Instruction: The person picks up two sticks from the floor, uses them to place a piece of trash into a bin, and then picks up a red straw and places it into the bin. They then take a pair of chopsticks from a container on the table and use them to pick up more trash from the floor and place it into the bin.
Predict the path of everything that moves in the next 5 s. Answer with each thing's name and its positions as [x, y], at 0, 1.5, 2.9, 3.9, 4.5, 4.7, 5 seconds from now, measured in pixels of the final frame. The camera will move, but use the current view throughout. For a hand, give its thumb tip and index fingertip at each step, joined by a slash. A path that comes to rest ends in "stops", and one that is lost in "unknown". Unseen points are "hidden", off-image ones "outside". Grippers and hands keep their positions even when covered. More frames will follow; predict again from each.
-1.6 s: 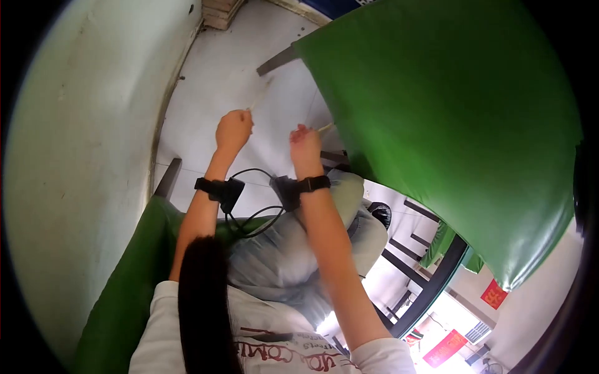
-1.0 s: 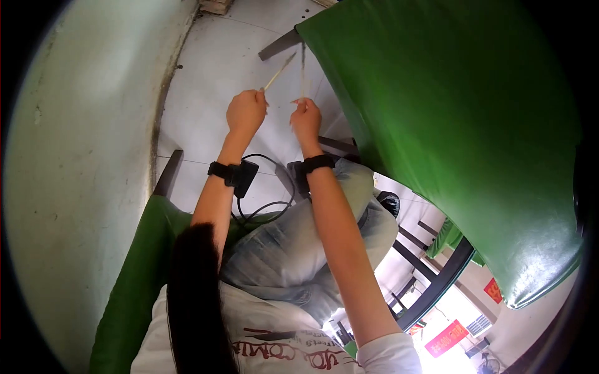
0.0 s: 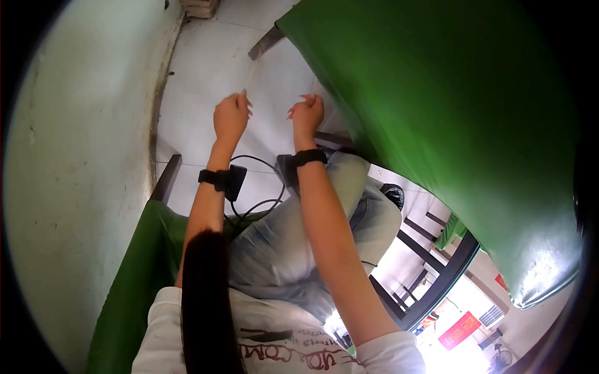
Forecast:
dirty wooden stick: [252, 75] hidden [421, 299] [416, 273] [415, 276] [399, 275] [398, 274]
dirty wooden stick: hidden [413, 267] [401, 321] [391, 301] [412, 279] [393, 278] [390, 290]
left hand: [246, 94]/[249, 108] [544, 306]/[547, 301] [414, 295]/[404, 294] [398, 277]/[389, 279] [397, 282]/[388, 283] [383, 279]/[374, 281] [384, 275]/[375, 279]
right hand: [304, 101]/[297, 99] [389, 299]/[378, 299] [394, 321]/[392, 316] [375, 303]/[373, 298] [391, 291]/[388, 287] [371, 290]/[368, 286] [371, 299]/[368, 294]

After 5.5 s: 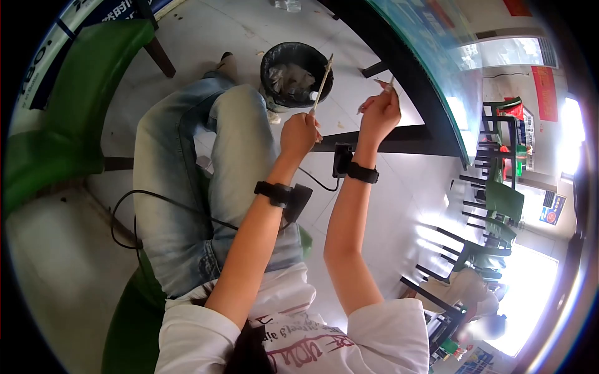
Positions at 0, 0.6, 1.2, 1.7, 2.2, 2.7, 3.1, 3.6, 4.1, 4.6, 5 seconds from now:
dirty wooden stick: [323, 82] [320, 71] [324, 65] [329, 58] [320, 127] [328, 124] [325, 131] [312, 140] [301, 102] [308, 65] [339, 30]
dirty wooden stick: [391, 81] [336, 127] [337, 155] [360, 170] [379, 165] [372, 175] [367, 175] [378, 157] [357, 159] [396, 140] [404, 109]
left hand: [313, 113]/[317, 130] [316, 106]/[320, 121] [308, 101]/[305, 103] [268, 58]/[259, 70] [245, 94]/[252, 102] [249, 93]/[250, 102] [249, 98]/[252, 106] [248, 110]/[242, 116] [243, 106]/[235, 118] [286, 89]/[284, 110] [335, 40]/[336, 57]
right hand: [389, 92]/[375, 86] [342, 155]/[335, 158] [355, 195]/[350, 192] [389, 212]/[386, 208] [405, 212]/[403, 208] [409, 210]/[407, 205] [408, 207]/[406, 203] [404, 204]/[402, 200] [388, 204]/[384, 203] [388, 182]/[377, 178] [393, 115]/[382, 112]

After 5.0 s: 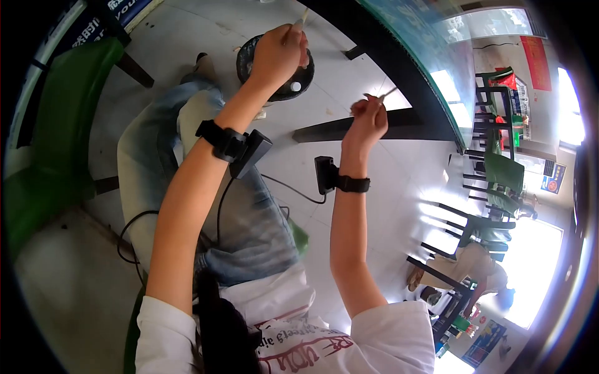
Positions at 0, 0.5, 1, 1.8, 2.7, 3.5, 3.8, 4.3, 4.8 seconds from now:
dirty wooden stick: [304, 17] [338, 71] [291, 131] [243, 106] [269, 122] [249, 110] [247, 123] [259, 116] [269, 121]
dirty wooden stick: [388, 93] [328, 58] [293, 123] [251, 89] [258, 103] [256, 90] [254, 96] [253, 104] [252, 112]
left hand: [301, 29]/[306, 47] [317, 103]/[318, 117] [314, 149]/[316, 152] [254, 111]/[261, 116] [277, 132]/[278, 142] [258, 120]/[263, 123] [257, 134]/[263, 137] [264, 130]/[265, 134] [267, 138]/[268, 142]
right hand: [377, 100]/[364, 99] [326, 122]/[323, 123] [324, 148]/[326, 156] [278, 102]/[284, 110] [281, 121]/[286, 127] [279, 106]/[281, 115] [276, 112]/[278, 120] [271, 122]/[275, 128] [273, 132]/[277, 138]

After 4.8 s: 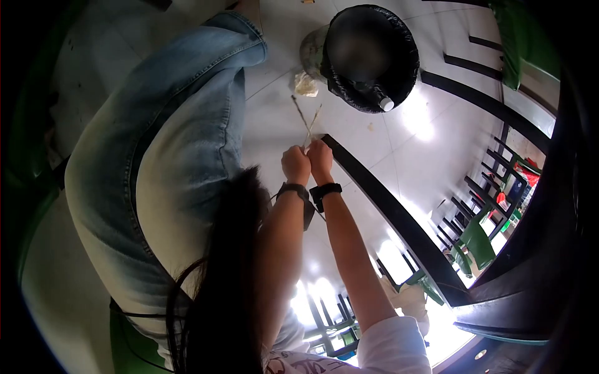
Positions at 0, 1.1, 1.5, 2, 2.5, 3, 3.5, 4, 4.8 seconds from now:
dirty wooden stick: [313, 123] [370, 97] [408, 145] hidden hidden hidden hidden hidden hidden
dirty wooden stick: [302, 116] [409, 184] [400, 147] hidden hidden hidden hidden hidden hidden
left hand: [302, 148]/[301, 152] [359, 146]/[360, 147] [395, 126]/[377, 113] unknown
right hand: [312, 141]/[312, 147] [386, 196]/[376, 189] [380, 154]/[377, 148] unknown

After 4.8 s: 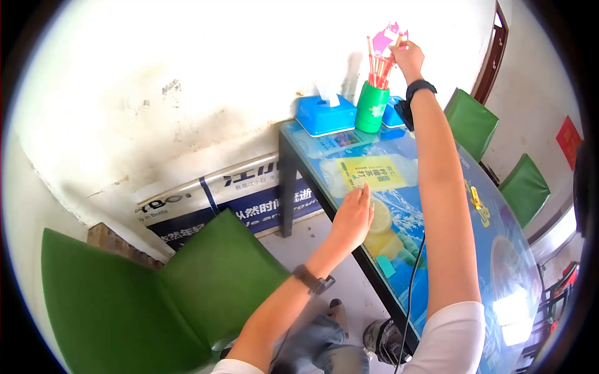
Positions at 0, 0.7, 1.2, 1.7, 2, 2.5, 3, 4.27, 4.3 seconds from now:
red chopstick wrapper: [389, 64] [448, 353] outside outside outside [393, 348] [380, 325] stops
pair of clean wooden chopsticks: [393, 54] outside outside outside hidden outside outside outside outside
left hand: [371, 207]/[366, 185] outside outside outside outside [402, 358]/[398, 355] outside [384, 346]/[381, 348] [384, 346]/[381, 348]

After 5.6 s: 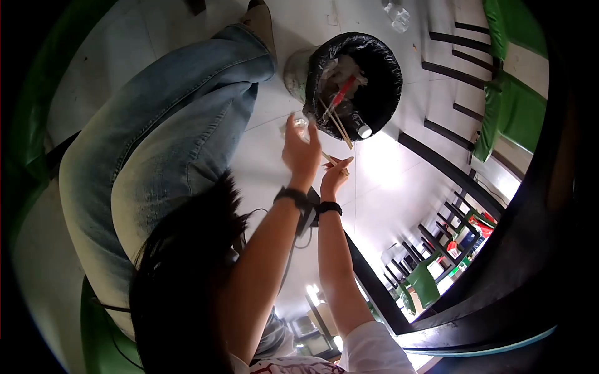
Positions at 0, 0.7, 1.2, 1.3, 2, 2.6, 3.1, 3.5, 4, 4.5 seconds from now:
crumpled tissue: [299, 126] [292, 131] [309, 153] [319, 161] [362, 113] [402, 267] stops
pair of clean wooden chopsticks: [332, 162] [301, 145] [321, 165] [330, 175] [374, 130] [397, 211] [412, 266] [401, 275] [407, 223] [332, 97]
left hand: [312, 124]/[296, 118] [320, 150]/[322, 154] [329, 173]/[336, 170] [342, 194]/[347, 198] [379, 155]/[372, 143] unknown
right hand: [349, 158]/[328, 161] [313, 150]/[312, 150] [327, 195]/[324, 195] [331, 217]/[329, 218] [410, 153]/[379, 141] [430, 235]/[402, 212] [418, 277]/[407, 261] [412, 283]/[394, 273] [415, 241]/[408, 231] [356, 77]/[342, 91]

